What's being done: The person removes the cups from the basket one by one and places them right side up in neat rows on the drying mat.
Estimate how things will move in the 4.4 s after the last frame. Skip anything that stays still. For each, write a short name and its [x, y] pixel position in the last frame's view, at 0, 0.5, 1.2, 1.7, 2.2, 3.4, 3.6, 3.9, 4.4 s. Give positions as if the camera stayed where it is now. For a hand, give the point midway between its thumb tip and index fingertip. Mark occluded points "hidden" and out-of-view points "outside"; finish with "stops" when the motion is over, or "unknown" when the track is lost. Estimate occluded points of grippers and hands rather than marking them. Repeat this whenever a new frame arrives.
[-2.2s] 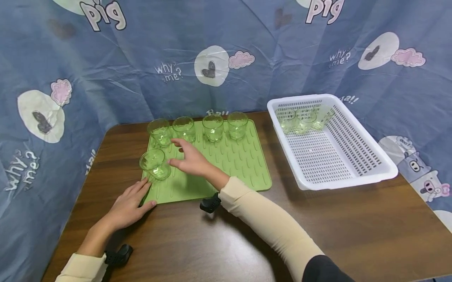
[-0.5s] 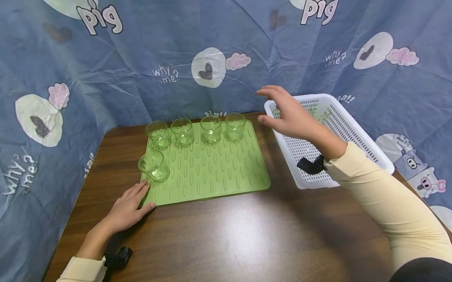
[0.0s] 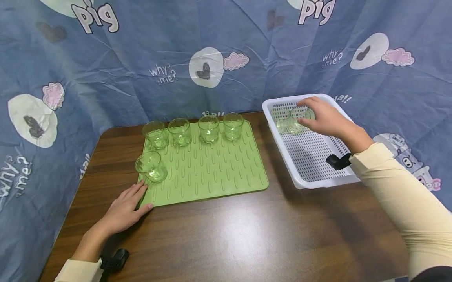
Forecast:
right hand: [290, 113] [312, 113] [309, 115] [310, 120] [310, 124] [311, 118] stops

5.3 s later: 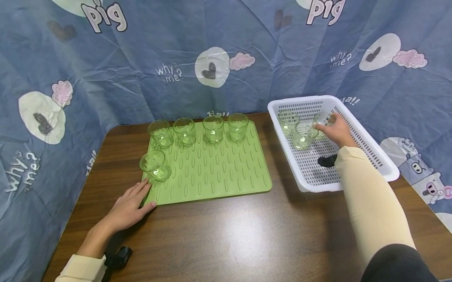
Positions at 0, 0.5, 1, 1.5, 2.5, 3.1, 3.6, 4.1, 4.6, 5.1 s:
clear green glass cup: [323, 125] [335, 108] [329, 98] [319, 92] [261, 111] [238, 124] [205, 147] [190, 156] [187, 159] [184, 163]
right hand: [315, 120] [329, 101] [323, 87] [312, 83] [250, 109] [226, 123] [195, 147] [182, 154] [178, 154] [175, 158]

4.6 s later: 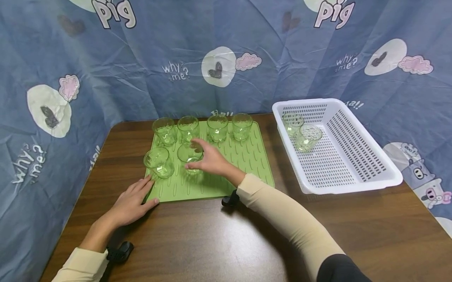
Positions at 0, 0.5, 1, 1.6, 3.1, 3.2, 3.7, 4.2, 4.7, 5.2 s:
right hand: [182, 152] [179, 156] [178, 155] [179, 155] [221, 175] [224, 174] [252, 155] [283, 136] [304, 116] [307, 114]

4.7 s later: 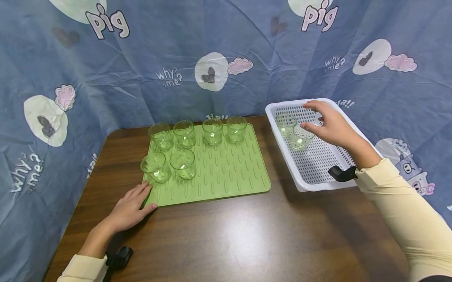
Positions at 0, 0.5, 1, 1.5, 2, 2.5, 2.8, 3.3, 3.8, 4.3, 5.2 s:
clear green glass cup: [301, 137] [301, 137] [301, 137] [301, 137] [301, 137] [300, 137] [300, 137] [302, 135] [303, 129] [300, 120] [270, 132]
right hand: [295, 116] [299, 114] [300, 115] [296, 123] [290, 128] [291, 132] [291, 133] [293, 129] [294, 126] [289, 118] [258, 130]

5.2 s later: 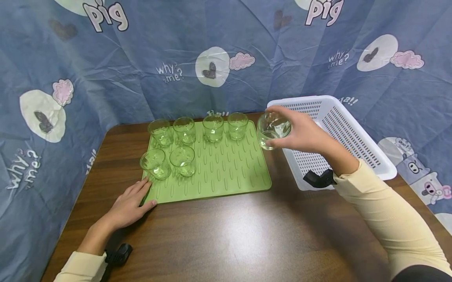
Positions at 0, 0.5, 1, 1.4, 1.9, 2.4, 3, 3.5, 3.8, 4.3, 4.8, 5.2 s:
clear green glass cup: [273, 129] [252, 137] [242, 145] [239, 146] [228, 145] [221, 147] [217, 157] stops
right hand: [260, 127] [239, 136] [231, 142] [228, 143] [217, 141] [210, 144] [207, 151] [207, 154] [207, 154] [207, 155] [208, 154] [210, 153]

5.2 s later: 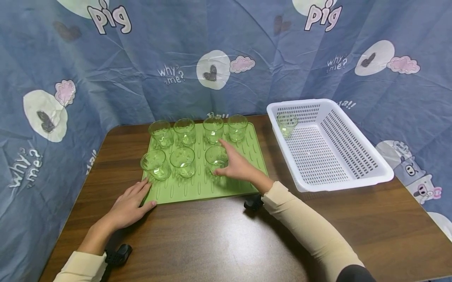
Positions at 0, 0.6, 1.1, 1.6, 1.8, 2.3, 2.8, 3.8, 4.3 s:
right hand: [210, 154] [235, 143] [257, 128] [277, 114] [286, 110] [286, 113] [282, 117] [278, 121] [280, 123]

